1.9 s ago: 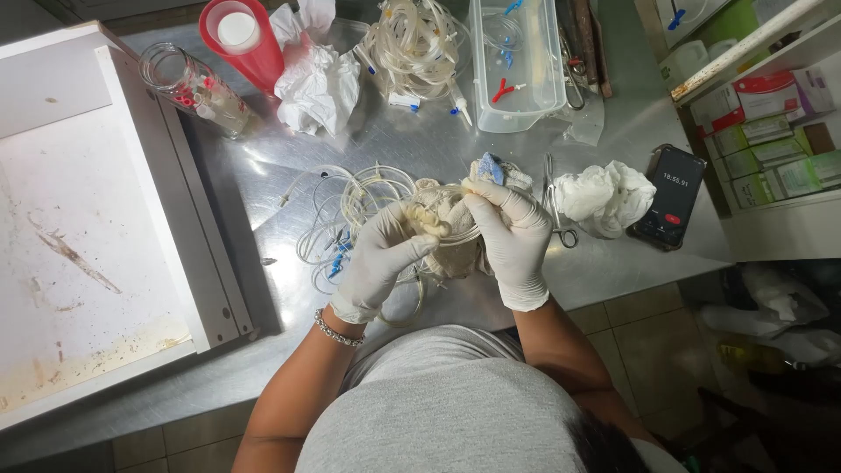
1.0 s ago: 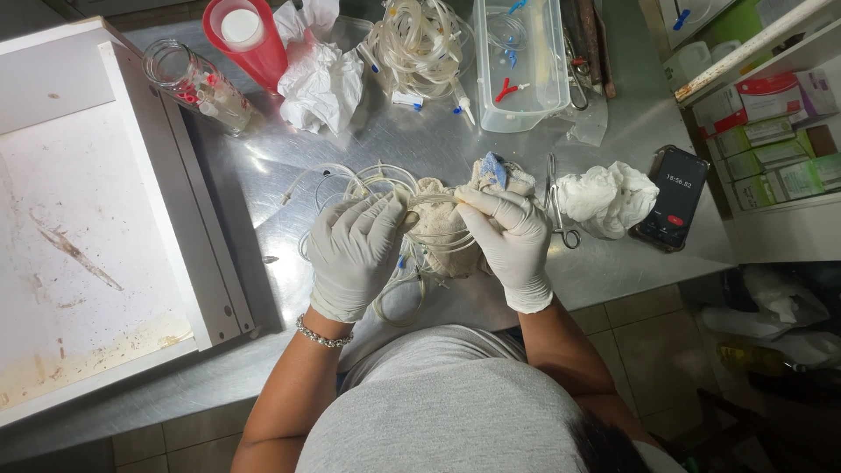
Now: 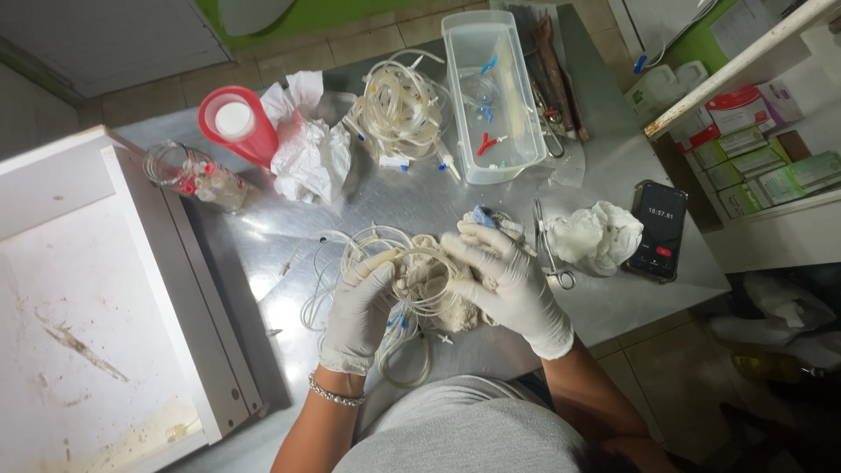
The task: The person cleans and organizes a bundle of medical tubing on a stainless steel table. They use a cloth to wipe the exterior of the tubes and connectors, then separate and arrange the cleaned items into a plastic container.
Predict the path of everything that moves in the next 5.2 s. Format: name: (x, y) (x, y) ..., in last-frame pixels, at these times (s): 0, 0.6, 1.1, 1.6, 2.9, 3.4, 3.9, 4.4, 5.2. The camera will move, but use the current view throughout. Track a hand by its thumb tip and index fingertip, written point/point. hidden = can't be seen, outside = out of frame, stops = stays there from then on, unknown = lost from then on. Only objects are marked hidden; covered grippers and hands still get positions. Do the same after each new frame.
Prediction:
clear tube with blue connector: (423, 273) (454, 174) (471, 80) (474, 78) (478, 100) stops
clear tube with green connector: hidden (405, 354) (405, 354) (405, 354) hidden (398, 300) (475, 251) (443, 289) (363, 210)
left hand: (395, 265)/(397, 249) (381, 260)/(402, 250) (310, 257)/(326, 257) (305, 257)/(322, 254) (413, 318)/(406, 308) (400, 301)/(394, 299) (291, 282)/(289, 264) (378, 314)/(347, 260) (314, 265)/(279, 214)
right hand: (449, 281)/(445, 238) (465, 162)/(451, 161) (476, 89)/(476, 91) (486, 118)/(480, 120) (459, 304)/(444, 292) (424, 305)/(415, 280) (498, 246)/(494, 244) (457, 285)/(462, 273) (519, 229)/(511, 230)

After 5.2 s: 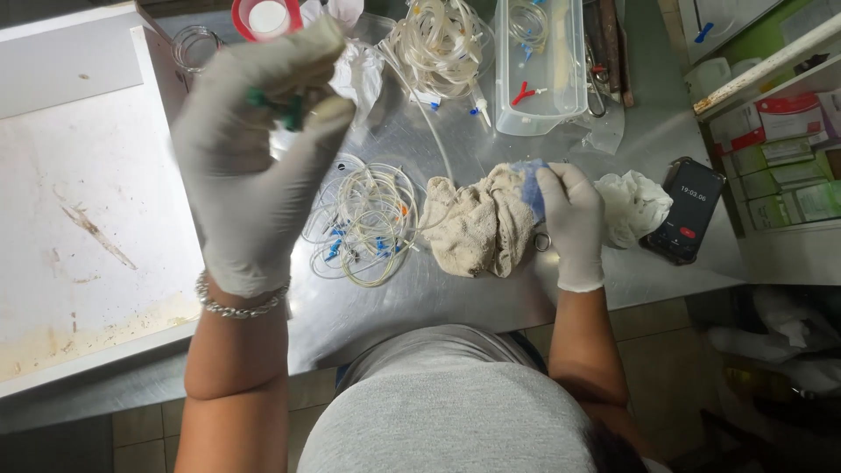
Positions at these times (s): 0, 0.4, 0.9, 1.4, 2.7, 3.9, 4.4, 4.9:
clear tube with green connector: (401, 85) (421, 128) (452, 221) (465, 219) (478, 173) (518, 205) (518, 208) (464, 237)
left hand: (348, 105)/(319, 44) (408, 151)/(396, 108) (460, 223)/(467, 161) (466, 234)/(463, 209) (428, 245)/(423, 239) (462, 241)/(463, 234) (467, 263)/(466, 275) (391, 290)/(383, 304)
right hand: (546, 173)/(538, 175) (540, 213)/(540, 174) (475, 210)/(477, 200) (489, 207)/(494, 202) (483, 205)/(493, 207) (497, 196)/(505, 205) (503, 190)/(514, 190) (537, 173)/(540, 173)

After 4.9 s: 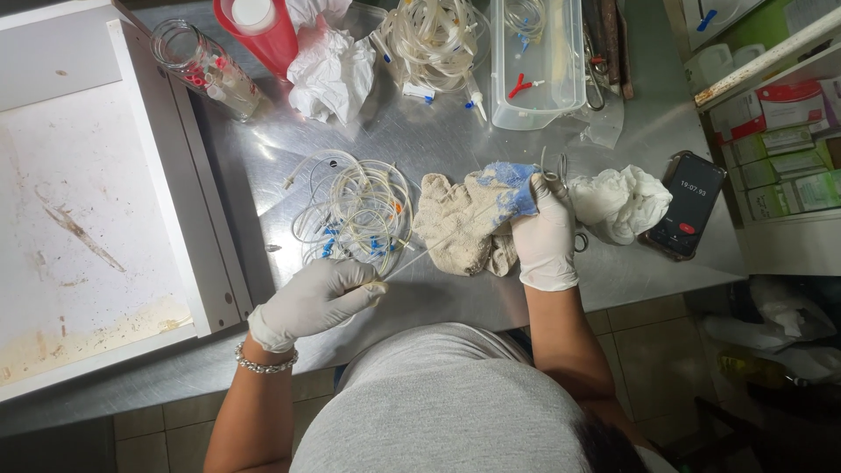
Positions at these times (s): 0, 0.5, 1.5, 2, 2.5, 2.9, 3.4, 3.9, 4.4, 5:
clear tube with green connector: (453, 234) (423, 198) (453, 291) (466, 257) (456, 251) (452, 223) (453, 234) (452, 231) (446, 230) (394, 212)
beige cloth with blue patch: (473, 217) (471, 215) (477, 209) (470, 214) (474, 211) (473, 214) (471, 221) (462, 211) (468, 218) (446, 219)
left hand: (379, 289)/(371, 304) (340, 247)/(328, 233) (451, 236)/(451, 230) (461, 209)/(460, 211) (450, 241)/(444, 241) (435, 230)/(429, 236) (443, 246)/(437, 247) (454, 228)/(447, 233) (440, 240)/(430, 242) (321, 149)/(373, 138)
right hand: (529, 167)/(532, 166) (540, 153)/(543, 150) (533, 169)/(529, 167) (474, 207)/(481, 194) (527, 174)/(520, 173) (523, 184)/(520, 175) (500, 189)/(504, 185) (460, 213)/(462, 205) (524, 179)/(518, 176) (412, 276)/(420, 228)

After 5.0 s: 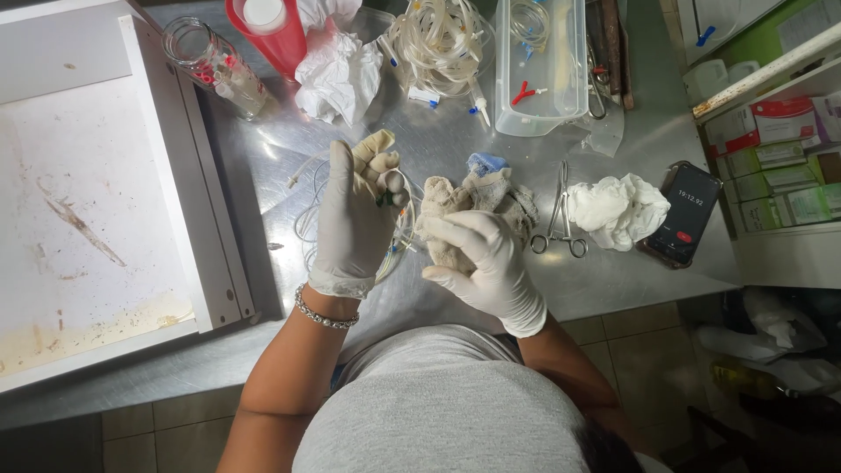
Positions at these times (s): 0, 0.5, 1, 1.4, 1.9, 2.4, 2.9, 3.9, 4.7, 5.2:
clear tube with green connector: (405, 210) (446, 227) (406, 211) (437, 238) (448, 228) (422, 193) (428, 188) (423, 203) (443, 244) (446, 252)
left hand: (337, 146)/(386, 137) (437, 225)/(437, 218) (387, 178)/(371, 162) (436, 211)/(443, 207) (457, 241)/(450, 222) (398, 202)/(407, 194) (411, 202)/(419, 195) (378, 189)/(397, 181) (442, 230)/(447, 237) (452, 255)/(449, 231)
right hand: (421, 274)/(430, 227) (455, 218)/(457, 200) (444, 236)/(453, 217) (434, 243)/(443, 228) (449, 226)/(459, 219) (512, 187)/(507, 175) (480, 220)/(474, 208) (476, 205)/(476, 194) (442, 240)/(450, 211) (449, 239)/(453, 230)

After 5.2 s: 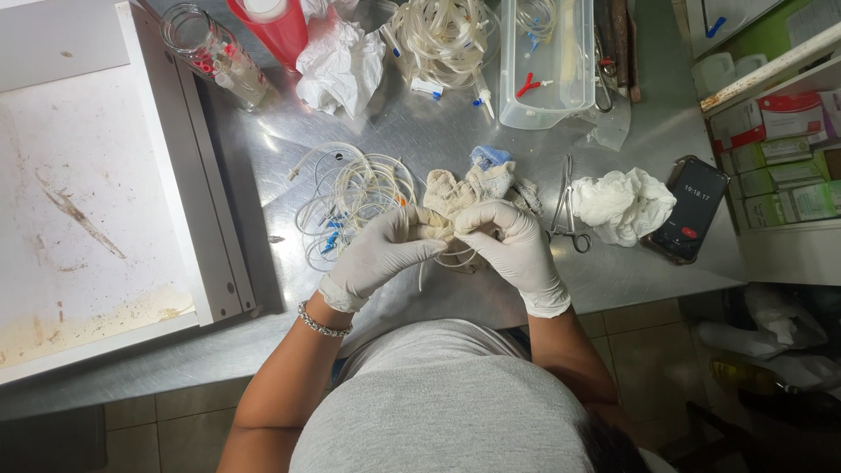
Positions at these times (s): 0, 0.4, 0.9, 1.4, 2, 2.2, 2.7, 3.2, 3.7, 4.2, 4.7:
clear tube with green connector: (449, 247) (453, 248) (454, 231) (453, 223) (455, 219) (455, 220) (450, 226) (448, 225) (452, 225) (440, 218) (445, 221)
left hand: (456, 250)/(452, 226) (428, 250)/(441, 226) (437, 224)/(437, 209) (441, 228)/(437, 215) (445, 224)/(431, 202) (441, 224)/(434, 206) (438, 222)/(428, 204) (430, 222)/(422, 205) (449, 230)/(441, 211) (424, 213)/(414, 198) (428, 216)/(420, 200)
right hand: (453, 234)/(457, 225) (460, 233)/(471, 222) (465, 219)/(479, 211) (462, 217)/(476, 208) (469, 208)/(482, 197) (470, 215)/(479, 203) (460, 231)/(473, 197) (470, 226)/(468, 207) (450, 225)/(462, 217) (470, 238)/(464, 196) (473, 215)/(455, 184)

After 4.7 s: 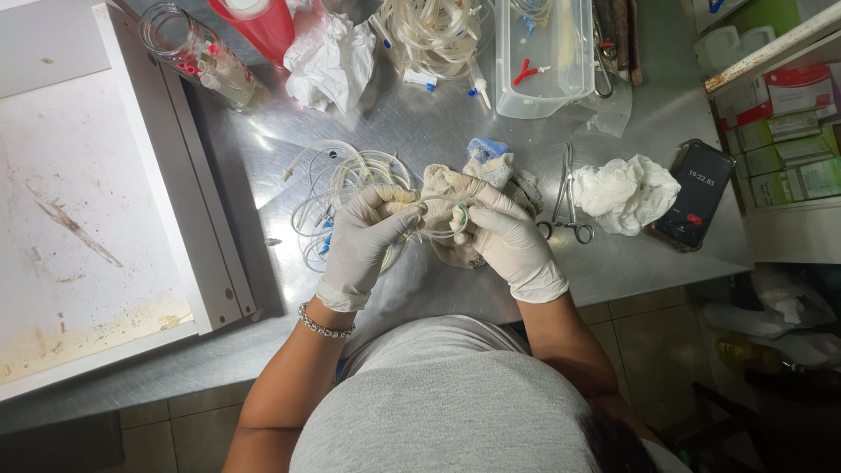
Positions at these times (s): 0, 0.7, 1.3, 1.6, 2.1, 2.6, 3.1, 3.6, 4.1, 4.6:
clear tube with green connector: (440, 217) (442, 223) (446, 223) (533, 89) outside outside stops
yellowish tube with black tip: hidden hidden hidden hidden hidden (350, 210) (364, 221) (377, 140) (395, 117) (409, 140)
left hand: (422, 214)/(413, 197) (422, 220)/(416, 200) (445, 230)/(439, 214) (385, 197)/(387, 186) (314, 203)/(328, 206) (299, 191)/(296, 176) (371, 244)/(358, 205) (320, 225)/(317, 215) (243, 210)/(246, 209) (268, 200)/(213, 148)
right hand: (468, 210)/(450, 179) (477, 219)/(461, 199) (451, 214)/(452, 186) (550, 76)/(553, 53) outside (413, 202)/(400, 200) (398, 214)/(394, 209) (463, 174)/(466, 169) (457, 177)/(461, 173) (458, 192)/(459, 193)

